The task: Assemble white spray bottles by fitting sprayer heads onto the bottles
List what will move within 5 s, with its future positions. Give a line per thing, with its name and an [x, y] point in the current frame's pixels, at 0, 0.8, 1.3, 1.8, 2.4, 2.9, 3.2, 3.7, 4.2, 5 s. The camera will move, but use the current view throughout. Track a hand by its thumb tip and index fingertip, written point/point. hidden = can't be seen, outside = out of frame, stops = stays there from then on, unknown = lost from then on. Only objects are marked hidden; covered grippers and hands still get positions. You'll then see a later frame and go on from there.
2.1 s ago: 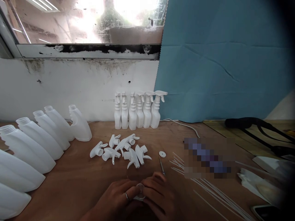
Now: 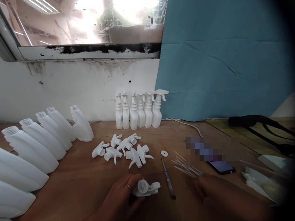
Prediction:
white trigger sprayer head: [147, 188] [146, 189] [144, 190] [144, 190] [142, 191] [142, 179] [168, 167] [191, 146] [199, 144] [196, 146]
white plastic bottle: [83, 126] [83, 126] [83, 126] [83, 126] [83, 126] [83, 126] [83, 126] [92, 119] [105, 128] [112, 135]
thin white dip tube: hidden [187, 175] [154, 150] [155, 150] [154, 150] [110, 153] [143, 142] [155, 134] [160, 130] [157, 137]
left hand: [139, 196]/[144, 180] [139, 197]/[144, 180] [139, 197]/[145, 178] [140, 196]/[146, 178] [141, 197]/[146, 183] [141, 190]/[140, 175] [113, 147]/[109, 136] [98, 125]/[87, 113] [112, 134]/[117, 120] [116, 145]/[127, 129]
right hand: [206, 197]/[206, 199] [178, 146]/[169, 137] [142, 175]/[144, 186] [142, 175]/[146, 189] [139, 182]/[143, 191] [141, 193]/[142, 177] [165, 171]/[173, 170] [194, 149]/[192, 144] [203, 146]/[201, 143] [199, 149]/[199, 148]

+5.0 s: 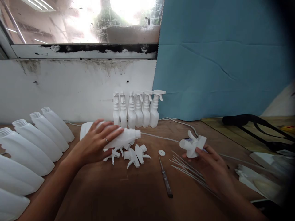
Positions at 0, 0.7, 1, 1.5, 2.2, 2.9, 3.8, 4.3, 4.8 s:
white trigger sprayer head: [193, 145] [180, 163] [182, 164] [181, 166] [188, 160] [195, 166] [78, 66] [104, 97] [105, 96]
white plastic bottle: [110, 136] [140, 167] [142, 169] [141, 170] [150, 171] [156, 179] [101, 105] [107, 116] [108, 116]
left hand: [113, 145]/[125, 129] [134, 182]/[154, 159] [135, 184]/[155, 160] [136, 187]/[156, 162] [144, 190]/[160, 160] [152, 205]/[166, 165] [97, 115]/[92, 109] [107, 119]/[103, 117] [113, 120]/[109, 117]
right hand: [195, 147]/[195, 147] [171, 166]/[168, 157] [171, 168]/[173, 157] [171, 167]/[173, 159] [183, 174]/[173, 152] [181, 173]/[171, 156] [171, 156]/[164, 153] [165, 154]/[159, 154] [165, 154]/[164, 159]

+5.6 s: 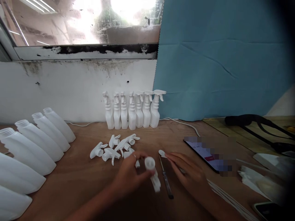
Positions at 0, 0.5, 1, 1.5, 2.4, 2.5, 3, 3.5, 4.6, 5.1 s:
white trigger sprayer head: [153, 172] [147, 195] [146, 196] [149, 199] [148, 198] [149, 198] [149, 198] [149, 197] [174, 169] [184, 156]
thin white dip tube: hidden hidden hidden hidden [211, 174] [226, 149] [165, 142] [157, 147] [129, 149] [147, 154]
small white round gasket: [163, 154] [146, 185] hidden hidden hidden hidden hidden hidden hidden hidden
left hand: [151, 170]/[148, 159] [148, 197]/[148, 181] [147, 195]/[150, 188] [145, 196]/[148, 188] [146, 200]/[147, 188] [146, 200]/[147, 188] [148, 201]/[149, 186] [149, 200]/[151, 187] [108, 208]/[110, 182] unknown
right hand: [172, 162]/[165, 157] [156, 191]/[145, 185] [151, 191]/[142, 186] [158, 184]/[148, 173] [199, 138]/[198, 137] [225, 129]/[226, 124] [148, 175]/[153, 183] [144, 183]/[152, 193] [174, 174]/[169, 165] [189, 159]/[184, 155]

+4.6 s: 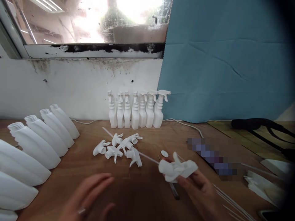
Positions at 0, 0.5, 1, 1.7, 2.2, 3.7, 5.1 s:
white trigger sprayer head: [177, 168] [187, 156] [205, 149] [210, 150] [186, 161] [181, 178] [196, 163]
white plastic bottle: hidden hidden [107, 158] [116, 157] [132, 174] [139, 187] [139, 192]
thin white dip tube: [131, 147] [149, 153] [164, 139] [168, 150] [168, 168] hidden hidden
right hand: [177, 174]/[172, 165] [192, 160]/[187, 155] [207, 150]/[205, 147] [211, 152]/[210, 150] [182, 167]/[180, 158] [173, 181]/[175, 166] [175, 193]/[170, 159]

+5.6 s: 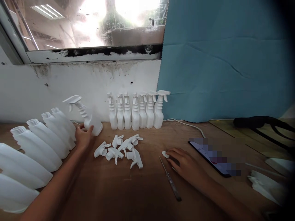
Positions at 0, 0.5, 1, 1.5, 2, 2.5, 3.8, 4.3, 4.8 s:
white trigger sprayer head: [74, 102] [101, 98] stops
white trigger sprayer head: [136, 158] [136, 158] [136, 158] [139, 167] [143, 182] [145, 186] [147, 183] stops
white plastic bottle: [91, 123] [105, 118] stops
thin white dip tube: hidden hidden hidden hidden hidden hidden [217, 202] [191, 141] [165, 142]
small white round gasket: hidden hidden hidden [166, 154] [154, 175] [147, 184] hidden hidden hidden
left hand: [89, 124]/[86, 123] [106, 120]/[102, 118] [122, 137]/[124, 133] [134, 167]/[139, 161] [144, 187]/[145, 175] [145, 196]/[150, 185] [143, 189]/[148, 180] [143, 192]/[148, 176] [145, 192]/[149, 177]
right hand: [170, 157]/[164, 156] [169, 154]/[164, 157] [169, 154]/[166, 158] [175, 158]/[170, 155] [162, 178]/[154, 176] [152, 190]/[145, 182] [188, 163]/[177, 159] [172, 153]/[166, 156] [149, 168]/[150, 178]

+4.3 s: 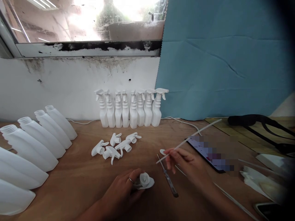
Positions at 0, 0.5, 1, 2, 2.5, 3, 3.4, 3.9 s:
white trigger sprayer head: [146, 181] [145, 181] [145, 182] [143, 201] [213, 146] [206, 144] [213, 146] [193, 150]
white plastic bottle: [14, 197] [14, 197] [14, 197] [14, 197] [14, 197] [89, 165] [112, 166] [117, 174]
thin white dip tube: [188, 139] [162, 140] [156, 142] [126, 160] [161, 145] [164, 136] [168, 143] [164, 157]
left hand: [141, 189]/[145, 174] [142, 189]/[146, 174] [142, 189]/[146, 175] [144, 213]/[141, 195] unknown
right hand: [169, 151]/[163, 154] [147, 166]/[147, 176] [145, 173]/[148, 179] [147, 209]/[135, 204] [204, 150]/[201, 143] [206, 143]/[200, 141] [210, 144]/[208, 146] [190, 153]/[185, 152]

